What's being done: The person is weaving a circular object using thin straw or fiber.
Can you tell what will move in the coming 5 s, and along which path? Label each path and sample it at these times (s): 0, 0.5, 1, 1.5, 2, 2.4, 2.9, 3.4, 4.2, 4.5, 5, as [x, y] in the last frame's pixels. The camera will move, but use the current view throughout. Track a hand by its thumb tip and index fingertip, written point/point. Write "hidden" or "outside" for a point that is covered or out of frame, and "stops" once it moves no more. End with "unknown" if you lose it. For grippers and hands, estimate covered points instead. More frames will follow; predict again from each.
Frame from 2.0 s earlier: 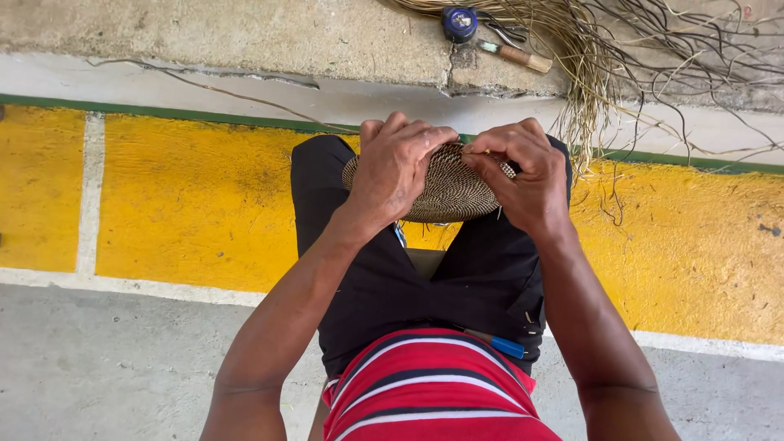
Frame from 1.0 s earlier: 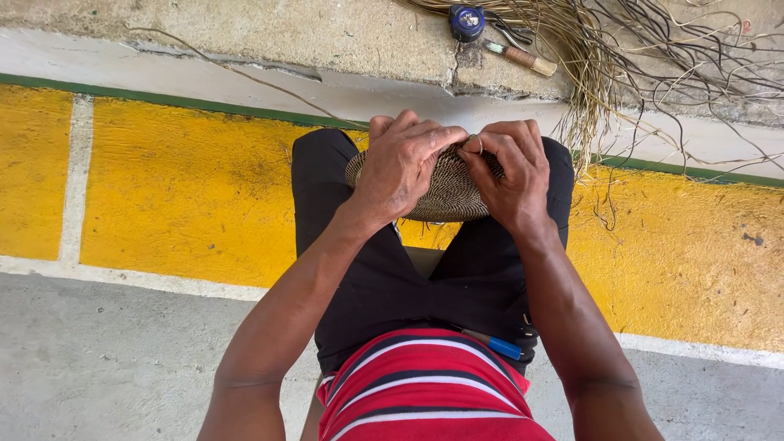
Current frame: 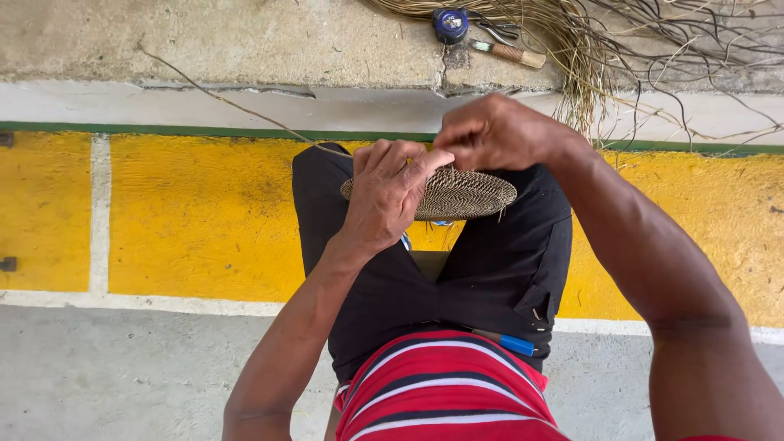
round woven straw disc: [431, 194] [433, 193] [422, 194] [425, 214] [424, 210] [425, 211] [434, 199] [434, 192] stops
left hand: [430, 175]/[449, 154] [427, 177]/[446, 161] [397, 183]/[396, 164] [422, 236]/[420, 221] [425, 247]/[417, 232] [429, 237]/[420, 228] [445, 187]/[447, 177] [452, 170]/[451, 163] [435, 166]/[465, 152] [442, 165]/[470, 148] [443, 165]/[473, 149]
right hand: [452, 147]/[444, 147] [434, 112]/[454, 130] [471, 162]/[465, 159] [486, 236]/[486, 217] [468, 249]/[474, 234] [467, 238]/[476, 228] [471, 198]/[476, 189] [483, 166]/[478, 165] [486, 177]/[475, 170] [478, 177]/[483, 169] [479, 168]/[488, 168]

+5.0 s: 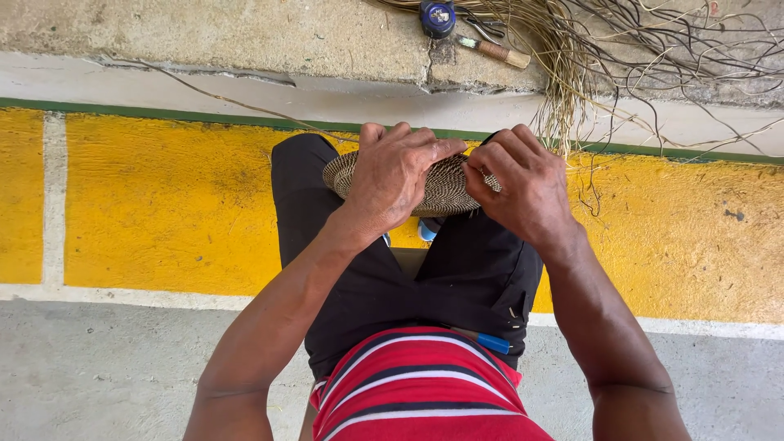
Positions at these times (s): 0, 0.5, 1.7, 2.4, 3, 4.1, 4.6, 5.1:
round woven straw disc: [426, 184] [425, 185] [423, 178] [426, 184] [428, 183] [420, 200] [419, 190] [417, 187]
left hand: [432, 160]/[463, 145] [432, 162]/[458, 138] [433, 147]/[444, 143] [434, 155]/[452, 142] [435, 154]/[454, 140] [431, 189]/[430, 181] [431, 168]/[430, 161] [433, 165]/[431, 161]
right hand: [468, 165]/[477, 165] [461, 163]/[469, 153] [439, 105]/[464, 118] [463, 168]/[467, 153] [466, 158]/[469, 154] [453, 178]/[442, 167] [458, 135]/[449, 132] [449, 140]/[451, 157]

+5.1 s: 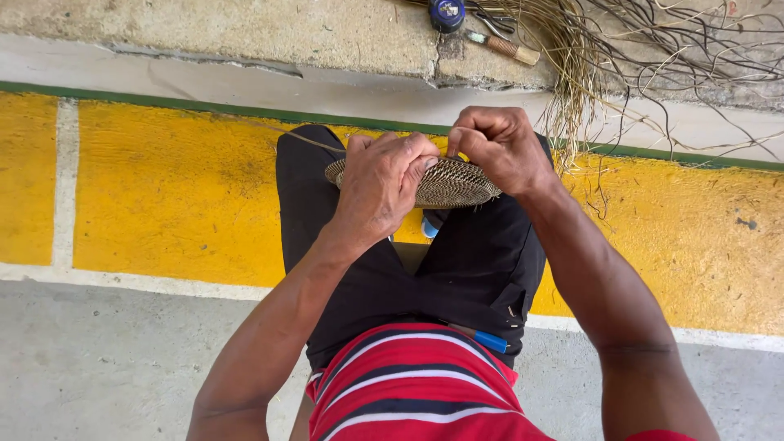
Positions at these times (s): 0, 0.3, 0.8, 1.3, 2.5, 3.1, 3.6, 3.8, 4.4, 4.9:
left hand: [438, 163]/[436, 159] [430, 166]/[444, 154] [431, 159]/[447, 143] [435, 162]/[452, 141] [437, 161]/[453, 128] [435, 179]/[436, 172] [436, 168]/[431, 167] [438, 168]/[432, 167] [428, 173]/[452, 151] [430, 173]/[434, 146]
right hand: [454, 139]/[455, 156] [469, 142]/[464, 152] [454, 173]/[466, 157] [455, 169]/[466, 156] [453, 170]/[463, 162] [453, 167]/[446, 161] [448, 158]/[442, 164] [445, 159]/[445, 165] [451, 174]/[448, 160] [448, 173]/[447, 159]

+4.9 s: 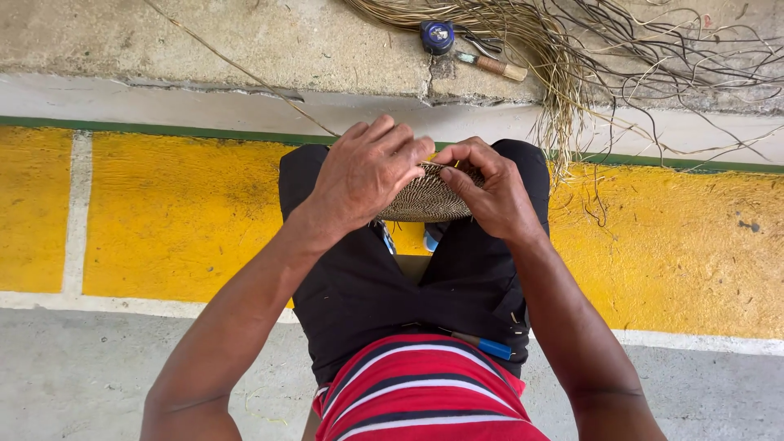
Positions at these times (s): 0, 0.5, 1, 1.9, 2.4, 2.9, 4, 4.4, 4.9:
round woven straw disc: [419, 192] [408, 185] [423, 179] [422, 197] [422, 196] [421, 196] [412, 183] [402, 172] [404, 172]
blue-handled awl: [485, 344] [485, 344] [472, 328] [477, 223] [463, 221] [464, 230] [463, 225] [456, 208] [453, 207]
small wooden-handled knife: [491, 65] [491, 65] [491, 65] [491, 65] [491, 65] [491, 65] [485, 54] [487, 53] [473, 15]
left hand: [422, 175]/[425, 149] [437, 167]/[440, 142] [440, 149]/[433, 145] [439, 175]/[437, 168] [438, 177]/[439, 169] [438, 183]/[440, 174] [437, 180]/[438, 167] [430, 177]/[433, 158] [429, 176]/[430, 153]
right hand: [439, 175]/[439, 162] [441, 162]/[441, 147] [478, 330]/[476, 317] [466, 226]/[470, 196] [467, 220]/[456, 193] [469, 223]/[458, 199] [496, 63]/[492, 60] [494, 65]/[494, 53] [482, 25]/[483, 27]

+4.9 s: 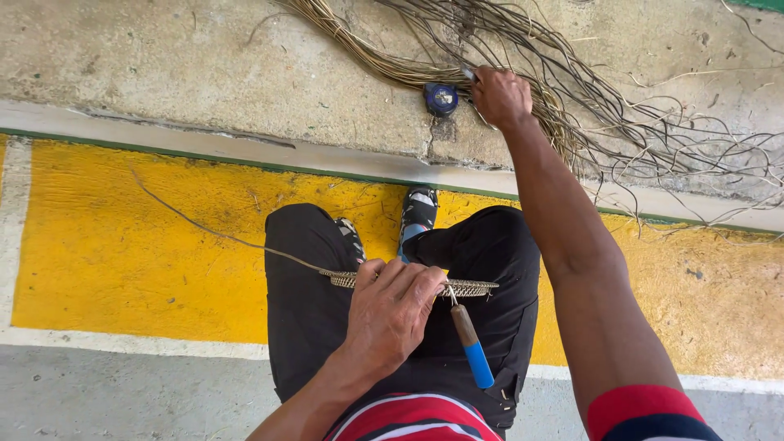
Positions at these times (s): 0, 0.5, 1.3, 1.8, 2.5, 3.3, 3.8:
round woven straw disc: [414, 285] [412, 291] [409, 316] [408, 305] [416, 306] [417, 313] [419, 313]
blue-handled awl: [472, 345] [477, 349] [468, 357] [472, 339] [475, 346] [472, 365] [473, 366]
small wooden-handled knife: [473, 77] [572, 65] [491, 266] [662, 355] [634, 252] [483, 266] [456, 256]
single pale straw strand: hidden hidden [406, 246] [484, 266] [418, 232] [446, 248] [437, 265]
left hand: [440, 290]/[443, 270] [448, 289]/[449, 275] [433, 268]/[433, 255] [409, 238]/[417, 237] [424, 261]/[431, 254] [432, 278]/[431, 276] [435, 287]/[429, 285]
right hand: [480, 85]/[481, 86] [554, 52]/[553, 65] [464, 279]/[465, 273] [633, 349]/[629, 348] [602, 242]/[599, 229] [490, 258]/[472, 253] [458, 264]/[458, 241]

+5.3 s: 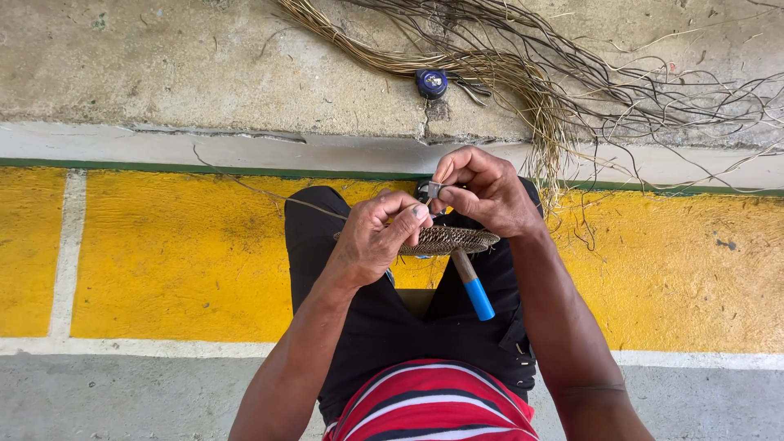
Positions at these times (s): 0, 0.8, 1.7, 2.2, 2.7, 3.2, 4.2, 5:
blue-handled awl: [472, 283] [472, 284] [478, 280] [479, 278] [469, 284] [471, 297] [475, 297] [505, 366]
small wooden-handled knife: [443, 192] [481, 172] [540, 177] [507, 184] [473, 96] [485, 129] stops
single pale straw strand: [431, 200] [436, 189] [439, 183] [441, 190] [434, 188] [509, 253] [487, 216] [576, 308]
left hand: [422, 210]/[427, 226] [427, 206]/[423, 219] [433, 205]/[424, 217] [431, 213]/[426, 220] [428, 205]/[421, 206] [432, 209]/[429, 187] [447, 225]/[441, 219] [441, 220]/[438, 215]
right hand: [446, 195]/[441, 178] [479, 162]/[474, 145] [527, 128]/[509, 122] [481, 140]/[473, 143] [462, 101]/[462, 100] [534, 184]/[527, 204] [487, 275]/[488, 273] [473, 248]/[485, 247]

